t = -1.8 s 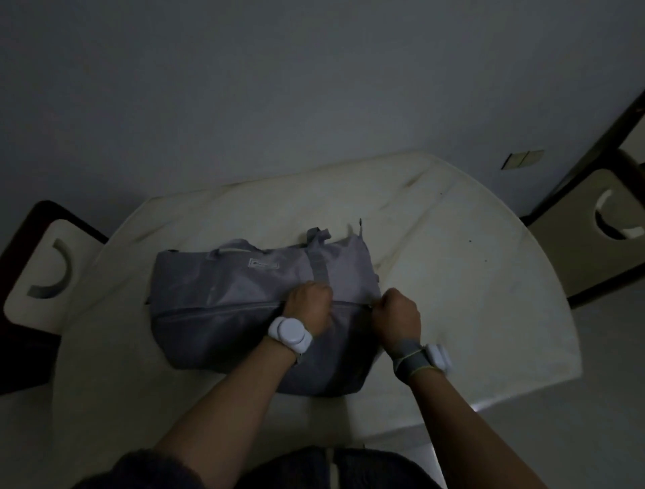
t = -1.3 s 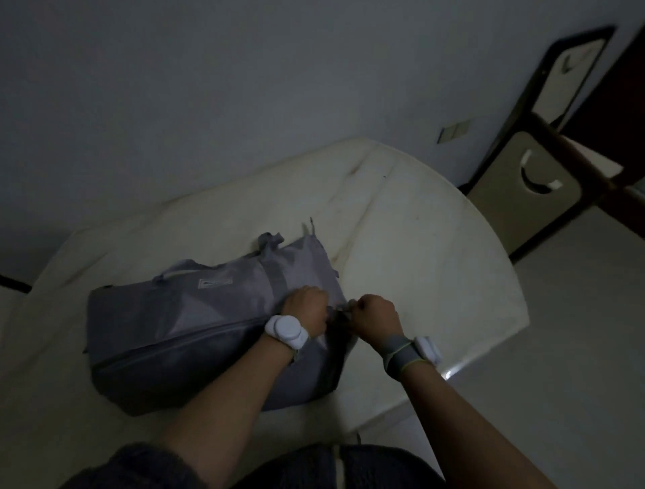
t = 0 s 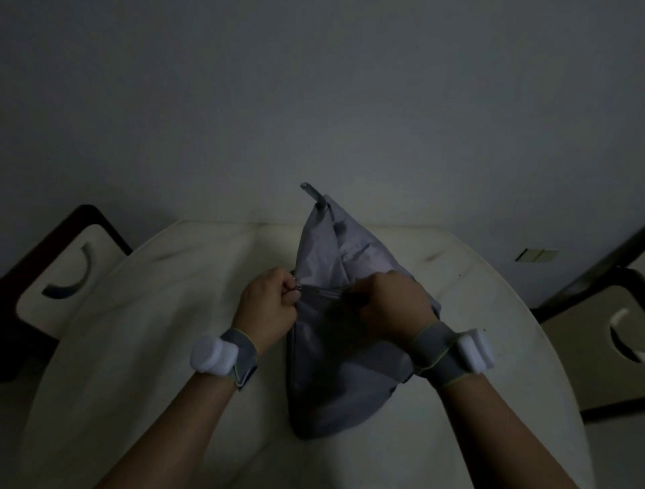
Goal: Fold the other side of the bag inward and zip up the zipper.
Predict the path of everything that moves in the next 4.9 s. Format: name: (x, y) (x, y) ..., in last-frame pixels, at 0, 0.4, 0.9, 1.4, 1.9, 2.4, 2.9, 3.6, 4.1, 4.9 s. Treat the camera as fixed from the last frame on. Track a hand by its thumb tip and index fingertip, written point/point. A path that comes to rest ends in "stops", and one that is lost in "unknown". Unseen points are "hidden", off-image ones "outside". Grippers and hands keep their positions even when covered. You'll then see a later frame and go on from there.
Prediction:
gray fabric duffel bag: (348, 323) (346, 327) (342, 326) (345, 319) (352, 319) (350, 321) (352, 316) (356, 317) (355, 314) (330, 320)
left hand: (289, 297)/(291, 290) (321, 287)/(316, 273) (309, 255)/(307, 254) (308, 268)/(303, 260) (315, 260)/(314, 262) (292, 283)/(287, 287) (299, 259)/(297, 275) (310, 278)/(304, 285) (311, 269)/(307, 273) (271, 271)/(270, 274)
right hand: (351, 301)/(344, 293) (356, 286)/(358, 280) (354, 277)/(354, 271) (353, 284)/(351, 273) (334, 276)/(333, 259) (321, 284)/(314, 268) (302, 275)/(310, 280) (323, 265)/(333, 272) (346, 251)/(350, 259) (362, 252)/(366, 258)

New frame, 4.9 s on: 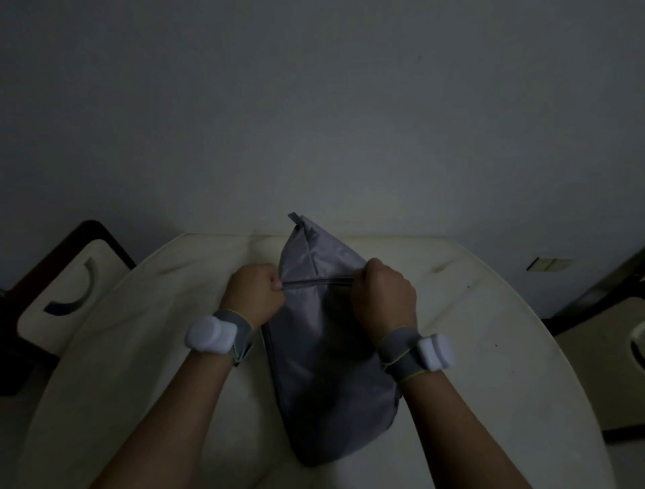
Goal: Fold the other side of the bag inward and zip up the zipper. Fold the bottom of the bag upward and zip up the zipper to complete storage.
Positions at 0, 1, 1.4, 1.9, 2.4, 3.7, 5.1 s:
gray fabric duffel bag: (333, 343) (336, 348) (332, 352) (335, 349) (336, 349) (328, 351) (278, 350)
left hand: (272, 291)/(270, 293) (329, 294)/(326, 291) (324, 294)/(319, 292) (328, 299)/(328, 295) (324, 309)/(334, 302) (321, 294)/(307, 295) (218, 313)/(220, 308)
right hand: (365, 270)/(370, 276) (354, 321)/(377, 319) (360, 325)/(366, 328) (366, 323)/(367, 317) (351, 293)/(363, 289) (370, 299)/(378, 304) (329, 389)/(337, 371)

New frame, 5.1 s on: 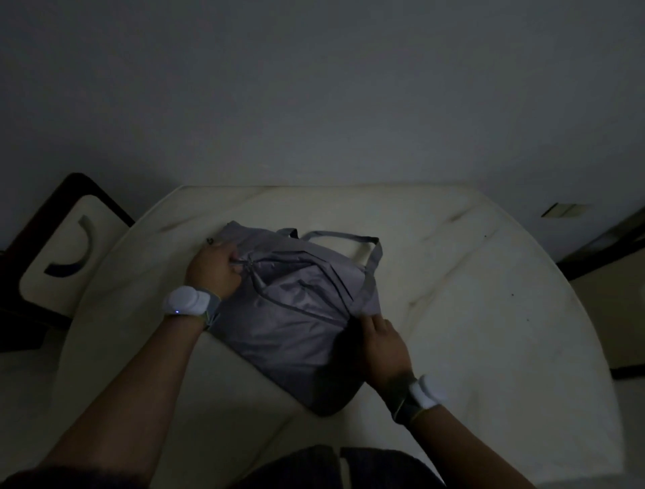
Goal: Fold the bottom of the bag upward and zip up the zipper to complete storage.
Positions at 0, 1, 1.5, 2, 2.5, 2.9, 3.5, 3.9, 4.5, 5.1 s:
gray fabric duffel bag: (297, 308) (340, 329) (341, 332) (341, 331) (340, 330) (336, 331) (332, 332) (332, 328) (339, 329) (339, 327)
left hand: (231, 272)/(232, 266) (257, 313)/(249, 316) (259, 316)/(247, 317) (256, 323)/(247, 323) (249, 329)/(253, 317) (255, 325)/(250, 321) (253, 316)/(247, 316) (262, 319)/(256, 310) (253, 320)/(259, 310) (251, 328)/(256, 315)
right hand: (351, 343)/(358, 325) (319, 333)/(319, 323) (294, 329)/(294, 316) (272, 318)/(271, 308) (272, 303)/(278, 305) (298, 329)/(309, 324) (386, 324)/(388, 325) (386, 316)/(388, 313) (271, 318)/(261, 301) (274, 304)/(279, 305)

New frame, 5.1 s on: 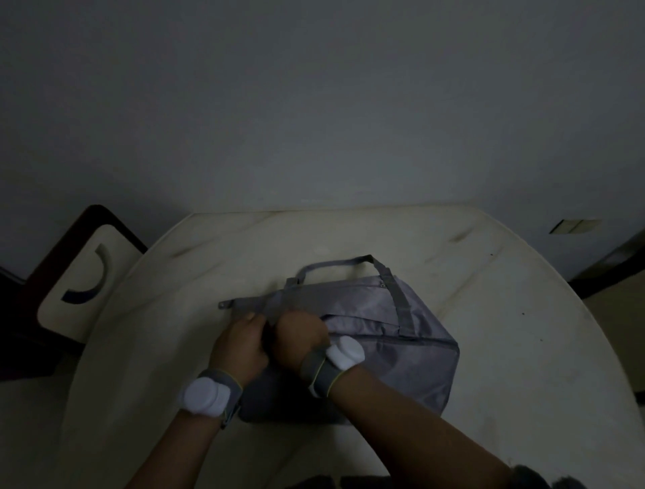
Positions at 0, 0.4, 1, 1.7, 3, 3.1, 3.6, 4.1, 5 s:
gray fabric duffel bag: (345, 350) (345, 348) (343, 351) (341, 351) (341, 350) (343, 349) (339, 350) (334, 363) (345, 459)
left hand: (257, 351)/(262, 338) (263, 346)/(263, 340) (270, 357)/(274, 342) (283, 347)/(280, 344) (333, 340)/(330, 337) (338, 346)/(340, 336) (338, 339)/(335, 330) (342, 379)/(330, 382) (266, 406)/(253, 348)
right hand: (279, 327)/(284, 328) (293, 329)/(300, 333) (293, 331)/(301, 332) (322, 335)/(333, 338) (364, 334)/(370, 337) (367, 335)/(373, 340) (419, 329)/(429, 342) (418, 362)/(433, 370) (438, 450)/(438, 376)

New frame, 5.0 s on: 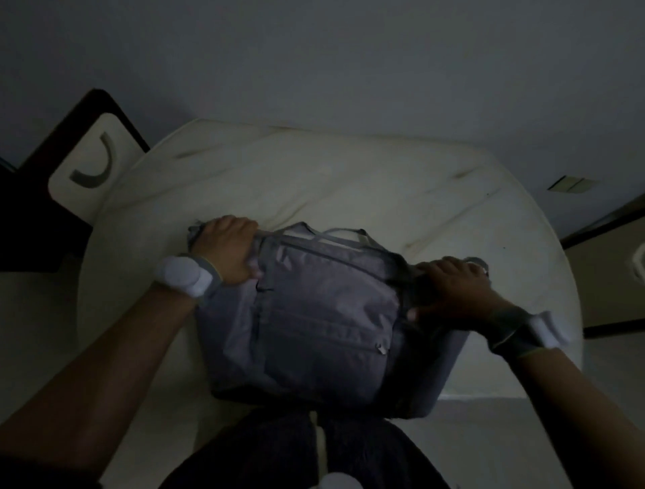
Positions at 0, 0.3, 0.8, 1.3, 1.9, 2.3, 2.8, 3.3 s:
gray fabric duffel bag: (328, 323) (331, 324) (340, 249) (339, 241) (335, 244) (334, 250) (342, 239) (340, 250)
left hand: (265, 272)/(255, 228) (256, 258)/(250, 250) (246, 218)/(251, 211) (313, 196)/(317, 193) (297, 237)/(307, 230) (270, 259)/(273, 251) (232, 175)/(227, 172) (280, 162)/(258, 167)
right hand: (407, 317)/(417, 270) (435, 276)/(442, 277) (439, 237)/(445, 236) (389, 195)/(384, 192) (363, 237)/(364, 236) (392, 241)/(396, 206) (473, 202)/(483, 206) (426, 183)/(437, 188)

